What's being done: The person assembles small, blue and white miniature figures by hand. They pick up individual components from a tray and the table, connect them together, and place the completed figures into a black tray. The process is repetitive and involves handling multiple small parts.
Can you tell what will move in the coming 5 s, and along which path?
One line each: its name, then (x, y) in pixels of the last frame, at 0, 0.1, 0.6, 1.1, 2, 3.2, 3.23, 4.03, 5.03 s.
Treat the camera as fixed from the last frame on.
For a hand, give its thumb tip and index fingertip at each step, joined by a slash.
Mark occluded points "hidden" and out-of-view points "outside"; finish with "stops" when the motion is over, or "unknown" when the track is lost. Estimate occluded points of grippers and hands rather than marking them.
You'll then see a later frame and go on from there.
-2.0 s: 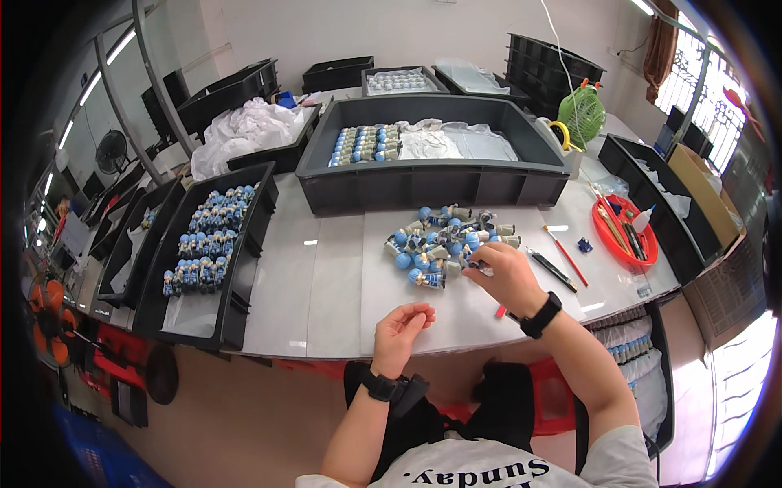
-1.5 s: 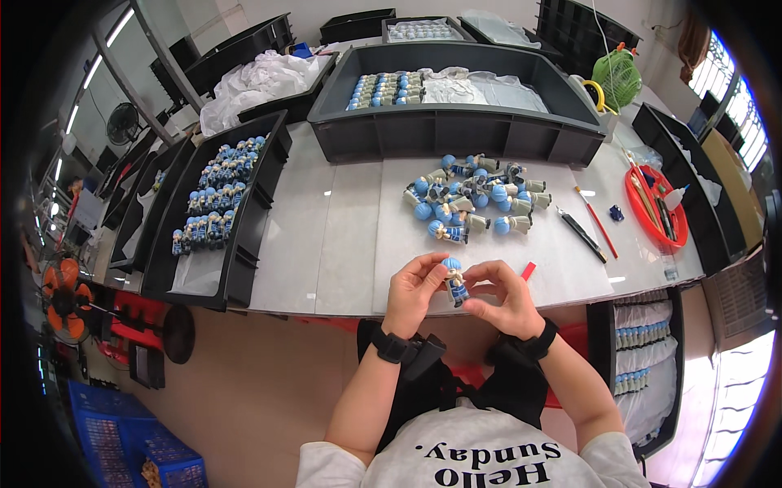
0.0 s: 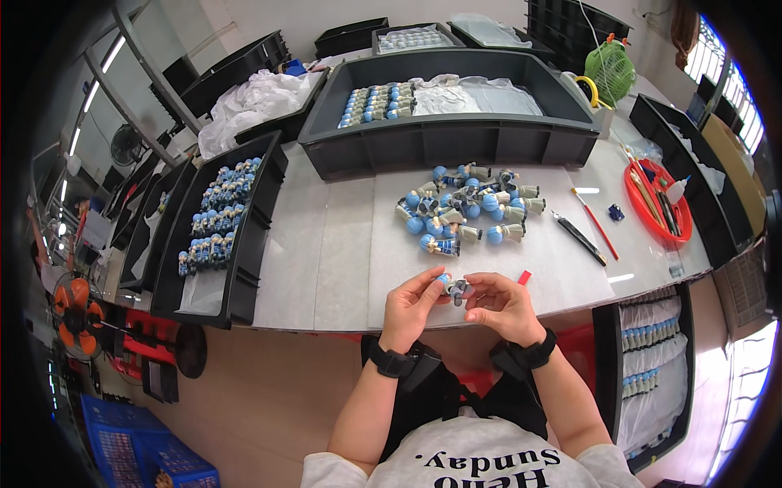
blue and white miniature figure: (453, 288) (453, 288) (449, 287) (451, 290) (664, 374) hidden hidden hidden hidden
blue and white miniature figure: hidden hidden hidden hidden hidden hidden hidden (454, 196) (448, 289)
left hand: (441, 285)/(444, 268) (441, 284)/(444, 268) (438, 290)/(432, 264) (436, 300)/(428, 271) (402, 272)/(404, 268) (443, 279)/(448, 265) (444, 279)/(449, 265) (437, 286)/(441, 273) (435, 283)/(440, 268)
right hand: (469, 317)/(467, 279) (467, 317)/(466, 279) (465, 319)/(464, 279) (461, 306)/(462, 285) (662, 377)/(665, 377) (652, 249)/(653, 235) (645, 247)/(645, 233) (460, 222)/(450, 200) (454, 305)/(462, 291)

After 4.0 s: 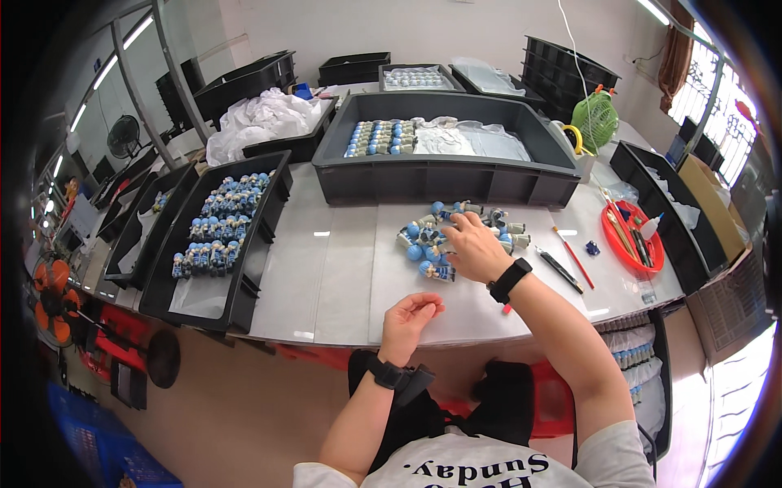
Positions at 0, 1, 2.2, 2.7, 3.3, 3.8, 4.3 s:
blue and white miniature figure: (450, 228) (443, 310) (446, 310) (445, 310) (443, 309) (440, 313) (462, 314)
left hand: (432, 308)/(436, 296) (431, 305)/(435, 292) (432, 306)/(436, 291) (431, 311)/(435, 292) (429, 306)/(434, 291) (430, 320)/(429, 292) (407, 307)/(409, 291)
right hand: (454, 252)/(446, 232) (450, 323)/(457, 312) (458, 330)/(458, 306) (459, 325)/(457, 302) (456, 329)/(456, 302) (451, 335)/(451, 304) (477, 322)/(471, 308)

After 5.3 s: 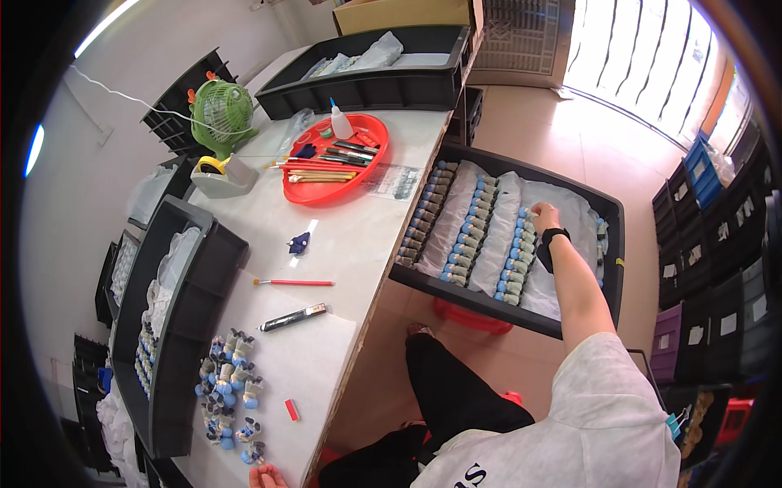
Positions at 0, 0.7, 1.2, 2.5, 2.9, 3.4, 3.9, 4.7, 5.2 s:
blue and white miniature figure: (253, 453) (253, 453) (254, 450) (279, 458) (280, 461) (272, 457) (276, 456) (279, 456) (289, 398)
left hand: (263, 477)/(257, 468) (275, 466)/(265, 457) (271, 463)/(254, 454) (265, 464)/(264, 450) (270, 465)/(267, 451) (267, 466)/(258, 452) (272, 460)/(262, 448) (279, 470)/(264, 462) (262, 476)/(259, 468)
right hand: (535, 218)/(533, 210) (414, 232)/(405, 224) (271, 448)/(251, 443) (300, 468)/(272, 446) (298, 471)/(271, 446) (290, 464)/(267, 443) (291, 467)/(266, 443) (291, 460)/(273, 447) (304, 396)/(293, 383)

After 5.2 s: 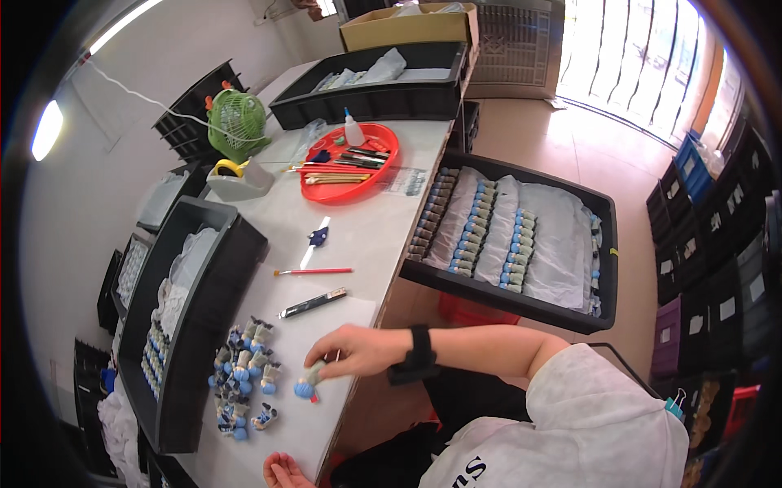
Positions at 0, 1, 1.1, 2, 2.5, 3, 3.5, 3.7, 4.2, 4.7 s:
blue and white miniature figure: (309, 379) (525, 211) (531, 209) hidden hidden hidden hidden hidden hidden hidden
blue and white miniature figure: (264, 417) (264, 417) (264, 417) (262, 418) (280, 447) (284, 448) (287, 449) (284, 451) (281, 448) (290, 444)
left hand: (275, 468)/(271, 460) (274, 470)/(269, 463) (274, 467)/(268, 460) (288, 450)/(282, 441) (278, 451)/(272, 439) (278, 454)/(272, 441) (285, 454)/(272, 443) (282, 454)/(269, 441) (280, 453)/(271, 438) (295, 456)/(271, 446)
right hand: (325, 375)/(313, 365) (527, 213)/(530, 206) (531, 213)/(536, 205) (285, 413)/(267, 404) (298, 453)/(282, 438) (302, 447)/(286, 436) (308, 444)/(282, 433) (303, 447)/(284, 435) (304, 451)/(285, 435) (298, 446)/(288, 435)

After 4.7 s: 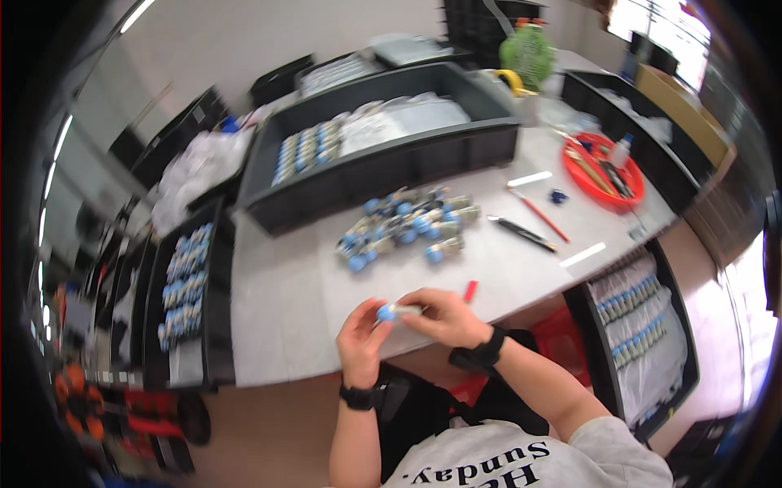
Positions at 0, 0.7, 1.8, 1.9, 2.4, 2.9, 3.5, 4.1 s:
blue and white miniature figure: (398, 312) (664, 270) (670, 303) hidden hidden hidden hidden hidden
blue and white miniature figure: (444, 249) (444, 249) (444, 249) (444, 249) (444, 249) (443, 261) (392, 315) (396, 316)
left hand: (387, 324)/(373, 299) (398, 328)/(390, 316) (393, 325)/(387, 313) (395, 324)/(389, 313) (396, 317)/(400, 311) (394, 315)/(400, 308) (378, 312)/(380, 295) (382, 314)/(384, 297)
right hand: (406, 319)/(403, 304) (661, 275)/(661, 269) (660, 302)/(669, 295) (661, 291)/(670, 282) (544, 234)/(539, 220) (458, 263)/(462, 251) (412, 318)/(406, 309) (416, 326)/(406, 306)

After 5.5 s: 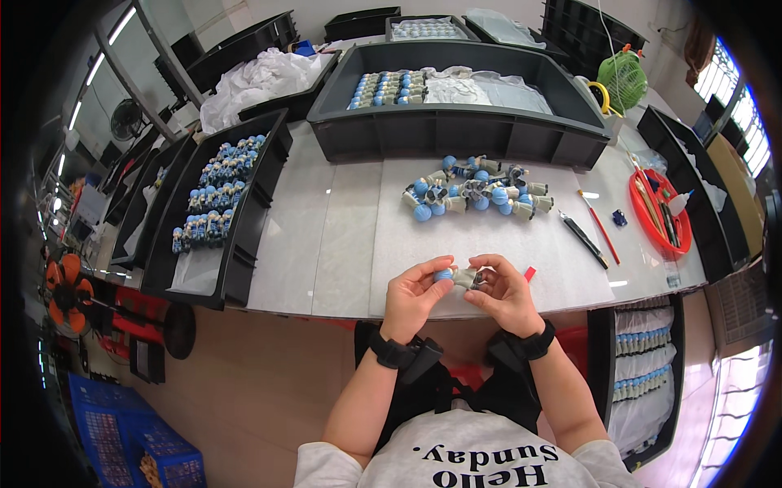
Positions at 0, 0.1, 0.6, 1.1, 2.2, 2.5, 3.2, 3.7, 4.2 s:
blue and white miniature figure: (458, 278) (457, 278) (448, 273) (483, 290) (663, 373) (664, 376) (674, 368) stops
left hand: (447, 282)/(450, 259) (444, 278)/(450, 260) (433, 271)/(440, 258) (415, 270)/(417, 256) (381, 260)/(383, 246) stops
right hand: (468, 300)/(472, 263) (468, 304)/(471, 263) (463, 309)/(466, 266) (483, 292)/(479, 275) (659, 380)/(662, 378) (664, 378)/(666, 375) (611, 411)/(611, 398) (614, 408)/(614, 399) (630, 393)/(632, 393)

